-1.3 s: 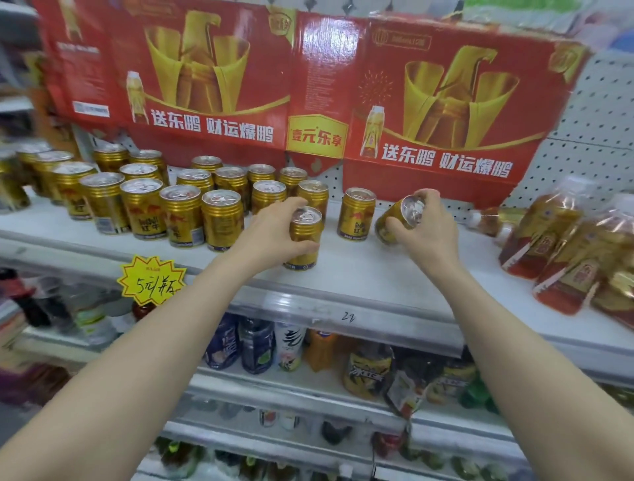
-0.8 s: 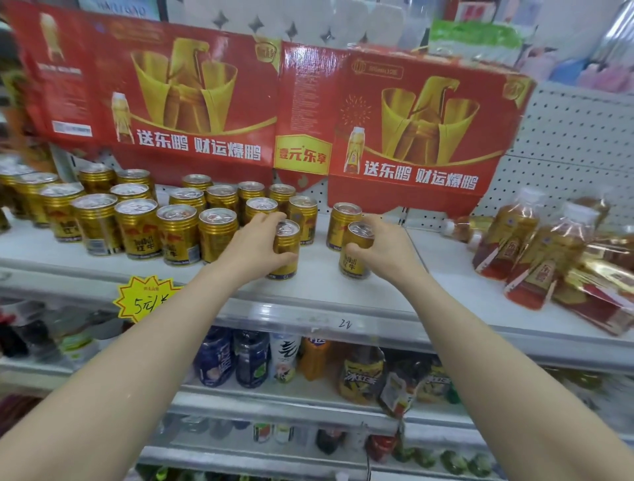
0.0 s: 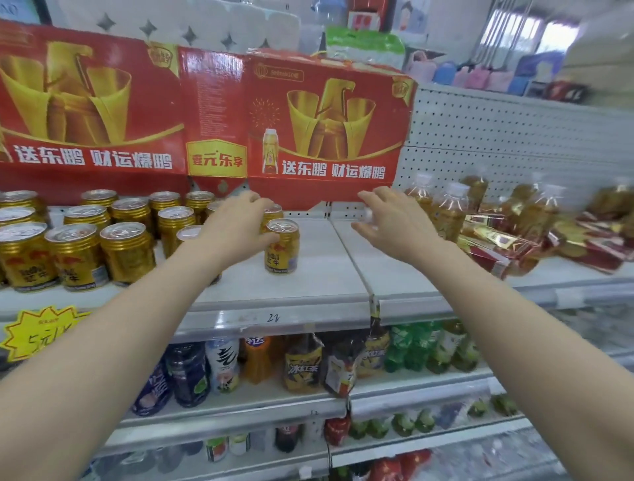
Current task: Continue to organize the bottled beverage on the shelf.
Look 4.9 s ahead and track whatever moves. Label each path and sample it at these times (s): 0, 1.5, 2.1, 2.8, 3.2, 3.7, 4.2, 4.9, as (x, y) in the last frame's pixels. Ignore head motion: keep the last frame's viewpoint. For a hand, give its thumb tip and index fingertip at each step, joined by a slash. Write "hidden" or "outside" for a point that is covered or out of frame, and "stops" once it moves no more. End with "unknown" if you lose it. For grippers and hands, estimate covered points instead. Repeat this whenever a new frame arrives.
gold and red drink bottle: (419, 201) (366, 204) (372, 203) (372, 177) stops
gold and red drink bottle: (449, 218) (402, 216) stops
gold and red drink bottle: hidden (441, 262) (441, 262) (444, 264) (422, 264) (429, 251) (387, 233) (381, 224)
gold and red drink bottle: hidden (506, 243) (506, 243) (516, 256) (507, 254) (509, 224) (451, 221) (435, 217)
left hand: (280, 234)/(272, 200) (372, 212)/(358, 195) (376, 217)/(360, 195) (504, 239)/(488, 246) (495, 250)/(454, 234) (485, 259)/(465, 247) (436, 250)/(403, 224) (404, 247)/(377, 215)
right hand: (352, 220)/(362, 190) (404, 195)/(410, 173) (464, 203)/(459, 196) (496, 243)/(489, 224) (485, 248)/(486, 228) (502, 221)/(504, 193) (451, 214)/(448, 191) (435, 212)/(444, 174)

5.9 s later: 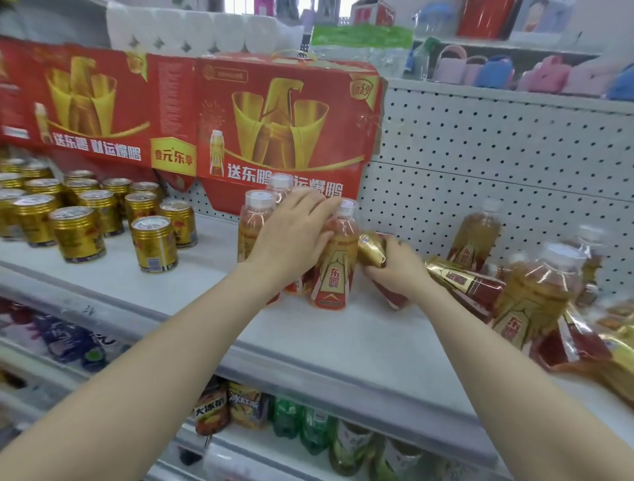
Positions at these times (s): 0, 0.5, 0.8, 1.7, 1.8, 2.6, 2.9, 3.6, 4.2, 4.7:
gold and red drink bottle: (335, 258) (338, 262) (321, 269) stops
gold and red drink bottle: (384, 270) (397, 257) (368, 251) (357, 247) stops
gold and red drink bottle: (357, 246) (357, 246) (357, 246) (375, 251) (379, 256) (400, 277) (400, 253) (397, 260) (405, 217) (405, 217)
gold and red drink bottle: (535, 300) (535, 300) (535, 300) (535, 300) (535, 300) (535, 300) (535, 300) (535, 300) (535, 300) (526, 309)
gold and red drink bottle: (575, 339) (575, 339) (575, 339) (575, 339) (575, 339) (575, 339) (575, 339) (575, 339) (575, 339) (557, 326)
left hand: (329, 230)/(335, 197) (356, 241)/(343, 193) (343, 249)/(327, 197) (344, 232)/(331, 201) (344, 233)/(331, 201) (342, 237)/(330, 200) (335, 251)/(328, 203) (326, 262)/(327, 205) (500, 321)/(490, 260) (556, 324)/(517, 275)
right hand: (364, 267)/(382, 244) (389, 242)/(423, 205) (362, 237)/(387, 206) (365, 258)/(378, 243) (369, 262)/(386, 257) (387, 265)/(407, 256) (388, 253)/(414, 234) (406, 253)/(432, 223) (606, 289)/(616, 260) (536, 309)/(563, 285)

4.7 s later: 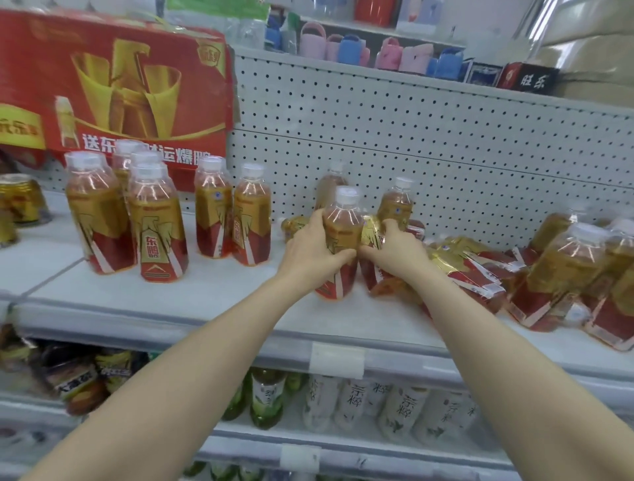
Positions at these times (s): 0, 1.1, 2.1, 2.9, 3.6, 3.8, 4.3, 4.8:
gold and red drink bottle: (340, 243) (212, 236) (205, 228) stops
gold and red drink bottle: (376, 258) (277, 227) (283, 225) stops
gold and red drink bottle: (297, 227) (297, 227) (329, 240) (327, 227) (317, 198) stops
gold and red drink bottle: (330, 188) (330, 188) (330, 188) (330, 188) (330, 188) (331, 204) (338, 217) (348, 228)
left hand: (355, 250)/(333, 216) (229, 240)/(184, 182) (281, 213)/(279, 165) (280, 213)/(281, 169) (291, 205)/(281, 176) (289, 207)/(280, 177) stops
right hand: (360, 246)/(384, 226) (263, 220)/(293, 187) (309, 238)/(329, 230) (317, 210)/(342, 166) (337, 162)/(337, 152) (321, 186)/(334, 159) (332, 201)/(346, 168) (369, 180)/(379, 159)

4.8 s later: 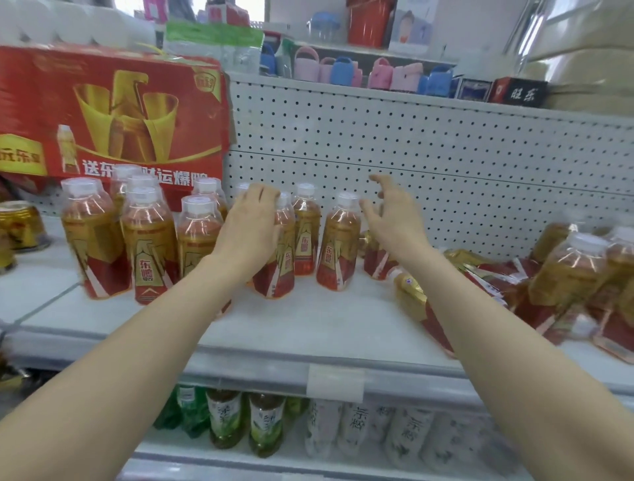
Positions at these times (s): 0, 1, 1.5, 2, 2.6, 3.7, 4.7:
gold and red drink bottle: (378, 256) (400, 226) (391, 226) (351, 256) (319, 261) (314, 260) (314, 260)
gold and red drink bottle: (409, 246) (407, 248) (395, 249) (383, 230) (378, 239) (385, 227) (385, 227)
gold and red drink bottle: (424, 307) (424, 307) (424, 307) (424, 307) (424, 307) (451, 329) (401, 321)
gold and red drink bottle: (465, 288) (465, 288) (465, 288) (465, 288) hidden (488, 310) (483, 280)
left hand: (280, 225)/(275, 193) (418, 223)/(394, 187) (415, 220)/(376, 180) (375, 244)/(333, 199) (344, 253)/(306, 213) (472, 300)/(459, 307) (418, 304)/(410, 277)
right hand: (362, 197)/(372, 175) (412, 232)/(409, 221) (381, 258)/(379, 247) (373, 228)/(387, 201) (370, 218)/(380, 191) (452, 280)/(453, 277) (441, 262)/(460, 236)

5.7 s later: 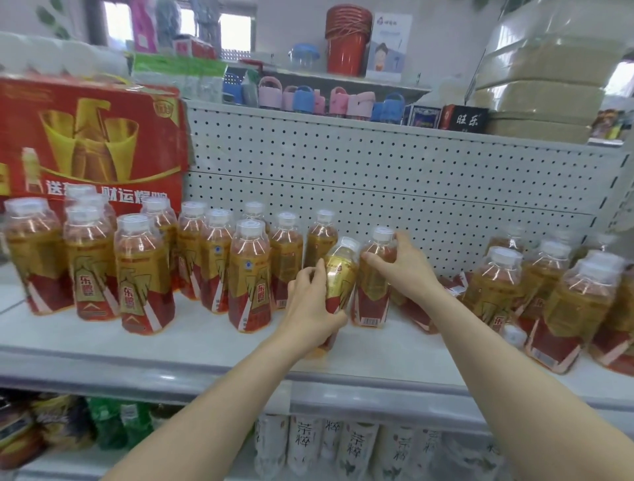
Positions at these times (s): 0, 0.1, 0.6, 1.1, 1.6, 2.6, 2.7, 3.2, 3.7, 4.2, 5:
gold and red drink bottle: (335, 293) (335, 289) (319, 288) (316, 281) stops
gold and red drink bottle: (374, 278) (373, 277) (369, 267) (402, 248) stops
gold and red drink bottle: (418, 311) (418, 311) (418, 311) (417, 302) (412, 296) (405, 287) (406, 290) (385, 300) (389, 300) (396, 294) (396, 294)
gold and red drink bottle: (492, 290) (492, 290) (492, 290) (492, 290) (492, 290) (492, 290) (494, 306) (444, 285) (434, 277) stops
left hand: (346, 308)/(319, 253) (346, 310)/(315, 251) (330, 296)/(294, 231) (333, 276)/(334, 228) (326, 274)/(324, 224) (402, 260)/(398, 221) (423, 268)/(411, 226) (401, 279)/(388, 230) (394, 270)/(379, 229) stops
right hand: (365, 252)/(384, 244) (365, 251)/(384, 243) (360, 244)/(376, 234) (390, 290)/(405, 280) (393, 281)/(419, 275) (482, 244)/(501, 218) (473, 268)/(498, 240) (420, 256)/(434, 228) (432, 227)/(428, 223) (416, 279)/(424, 260) (453, 251)/(463, 230)

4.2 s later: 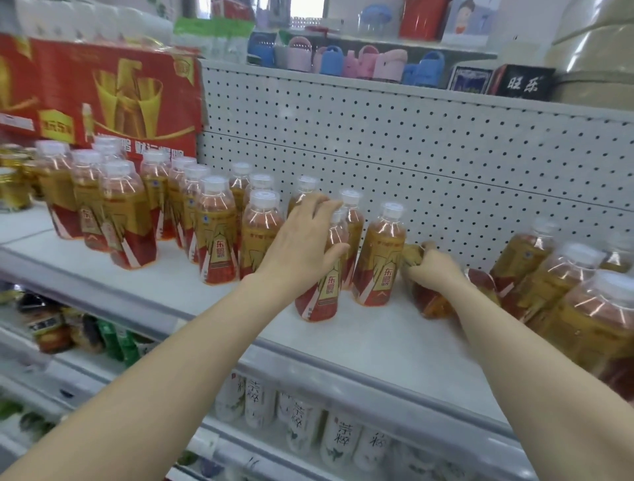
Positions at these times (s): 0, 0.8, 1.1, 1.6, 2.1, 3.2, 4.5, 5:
gold and red drink bottle: (464, 336) (464, 336) (477, 321) (473, 289) (476, 261) (467, 272) stops
left hand: (346, 242)/(337, 198) (342, 246)/(337, 201) (371, 238)/(387, 206) (400, 228)/(413, 206) (462, 238)/(455, 210) (427, 269)/(442, 217) (356, 241)/(350, 195) (344, 252)/(347, 206)
right hand: (404, 267)/(424, 249) (427, 236)/(452, 214) (464, 281)/(483, 276) (477, 278)/(492, 267) (475, 231)/(487, 204) (568, 270)/(597, 267) (408, 232)/(429, 216) (415, 254)/(429, 219)

